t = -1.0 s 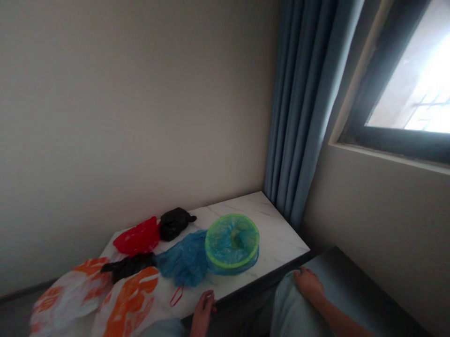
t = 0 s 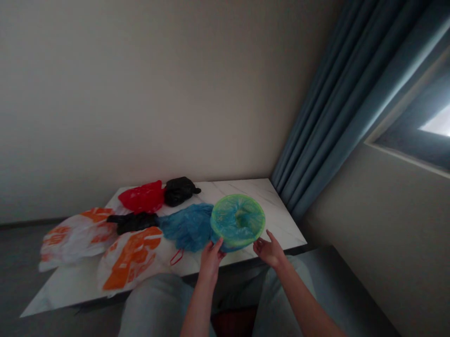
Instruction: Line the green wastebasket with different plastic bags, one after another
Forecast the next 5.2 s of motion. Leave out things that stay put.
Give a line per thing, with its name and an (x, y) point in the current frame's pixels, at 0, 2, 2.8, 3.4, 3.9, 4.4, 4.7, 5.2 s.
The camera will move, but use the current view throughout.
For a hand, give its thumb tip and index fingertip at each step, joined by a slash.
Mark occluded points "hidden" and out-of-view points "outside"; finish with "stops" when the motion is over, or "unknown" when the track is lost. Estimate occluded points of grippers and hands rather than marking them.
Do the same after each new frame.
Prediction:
green plastic wastebasket: (238, 223) (241, 233) (241, 232) (246, 233) stops
blue bag with red drawstring: (237, 220) (240, 230) (241, 229) (246, 231) (247, 231) (244, 228) (246, 226) (247, 230)
left hand: (223, 237)/(221, 237) (221, 242)/(214, 234) (226, 242)/(217, 235) (231, 245)/(227, 248) (218, 232)/(218, 236) unknown
right hand: (265, 230)/(260, 235) (261, 219)/(256, 217) (266, 214)/(266, 216) (263, 213)/(260, 209) (279, 224)/(277, 224) (269, 240)/(270, 242) (275, 234)/(277, 234) (269, 239)/(270, 234)

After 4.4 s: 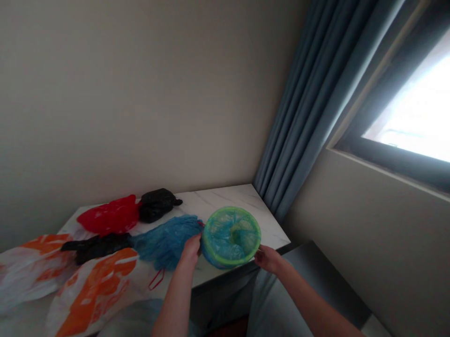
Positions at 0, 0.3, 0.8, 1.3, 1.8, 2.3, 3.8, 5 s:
right hand: (256, 245)/(257, 247) (261, 237)/(263, 238) (256, 243)/(256, 239) (267, 233)/(265, 236) (257, 236)/(253, 235) (259, 226)/(258, 222) (251, 224)/(249, 225) unknown

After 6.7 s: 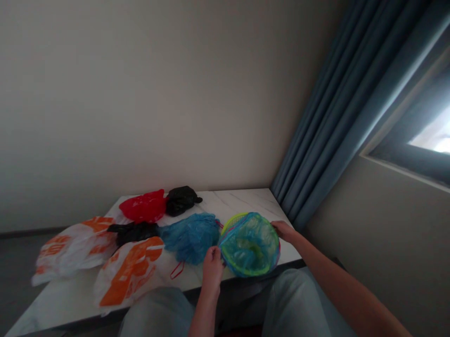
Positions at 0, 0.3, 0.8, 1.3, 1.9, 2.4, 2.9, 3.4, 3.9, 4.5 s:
left hand: (221, 245)/(221, 249) (224, 245)/(224, 249) (216, 246)/(214, 245) (217, 260)/(217, 264) (229, 237)/(230, 235) (229, 238)/(225, 242) (196, 232)/(200, 229) (201, 233)/(200, 230) (224, 245)/(218, 224) (203, 223)/(205, 224)
right hand: (268, 224)/(270, 226) (269, 219)/(269, 219) (280, 226)/(282, 221) (286, 255)/(287, 254) (276, 233)/(277, 239) (291, 231)/(284, 228) (293, 234)/(297, 239) (297, 229)/(296, 222) (301, 226)/(313, 221) (289, 240)/(302, 230)

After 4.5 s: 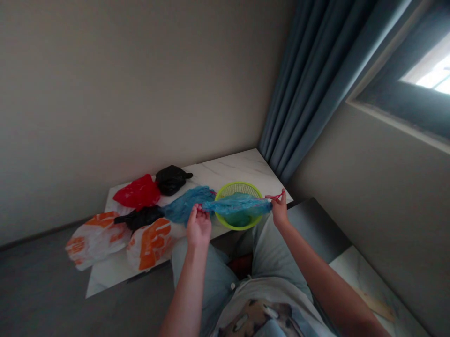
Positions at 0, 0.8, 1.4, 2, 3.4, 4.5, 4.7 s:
blue bag with red drawstring: (238, 207) (239, 210) (246, 217) (246, 218) (243, 216) (239, 209) (242, 211)
left hand: (195, 206)/(197, 207) (194, 216)/(193, 211) (246, 206)/(244, 200) (252, 206)/(252, 206) (247, 213)/(249, 216) (220, 203)/(222, 201) (227, 207)/(231, 204)
right hand: (271, 201)/(283, 189) (270, 188)/(268, 183) (250, 197)/(252, 197) (247, 201)/(248, 209) (253, 214)/(246, 212) (271, 205)/(270, 209) (261, 210)/(258, 211)

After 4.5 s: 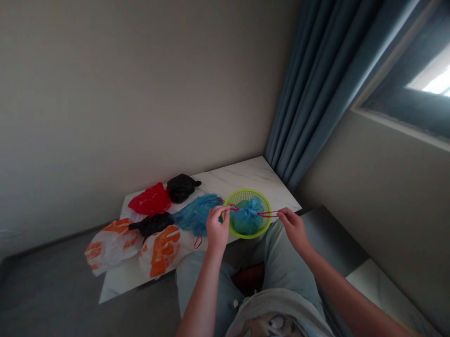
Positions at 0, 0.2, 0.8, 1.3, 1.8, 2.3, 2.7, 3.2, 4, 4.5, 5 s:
blue bag with red drawstring: (247, 216) (250, 218) (252, 216) (208, 183) (193, 193) (182, 202) stops
white and orange plastic bag: (162, 251) (162, 251) (162, 251) (162, 251) (162, 251) (170, 247) (150, 269) (209, 281) (225, 251) (229, 262) (241, 221)
left hand: (229, 210)/(231, 209) (236, 214)/(240, 211) (244, 201)/(245, 202) (120, 127)/(123, 122) unknown
right hand: (279, 212)/(278, 217) (269, 218)/(266, 218) (267, 231)/(261, 221) (285, 238)/(281, 242) (275, 247)/(272, 250) (274, 247)/(272, 250) (253, 244)/(249, 242) (232, 260)/(235, 248) (280, 231)/(281, 223) (283, 241)/(287, 240) (283, 223)/(284, 219)

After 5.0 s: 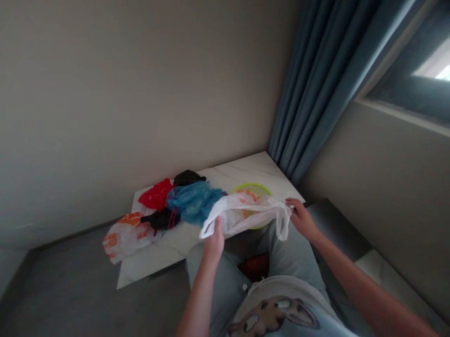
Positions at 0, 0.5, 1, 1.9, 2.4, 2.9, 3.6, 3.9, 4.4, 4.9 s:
white and orange plastic bag: (246, 212) (253, 210) (253, 206) (256, 202) (254, 193) (252, 195) (261, 194) (258, 198) (255, 198) (257, 201)
left hand: (217, 218)/(221, 216) (238, 213)/(240, 220) (218, 208)/(215, 211) (240, 193)/(239, 191) (243, 184)/(242, 183) (243, 185)/(241, 191) (240, 204)/(244, 199) (235, 220)/(238, 205) (234, 222)/(237, 211) (237, 221)/(236, 220)
right hand: (287, 213)/(288, 209) (272, 210)/(272, 199) (281, 201)/(277, 201) (278, 201)/(275, 200) (269, 191)/(269, 197) (268, 191)/(268, 192) (275, 206)/(273, 194) (278, 216)/(273, 210) (271, 214)/(272, 203) (276, 218)/(270, 217)

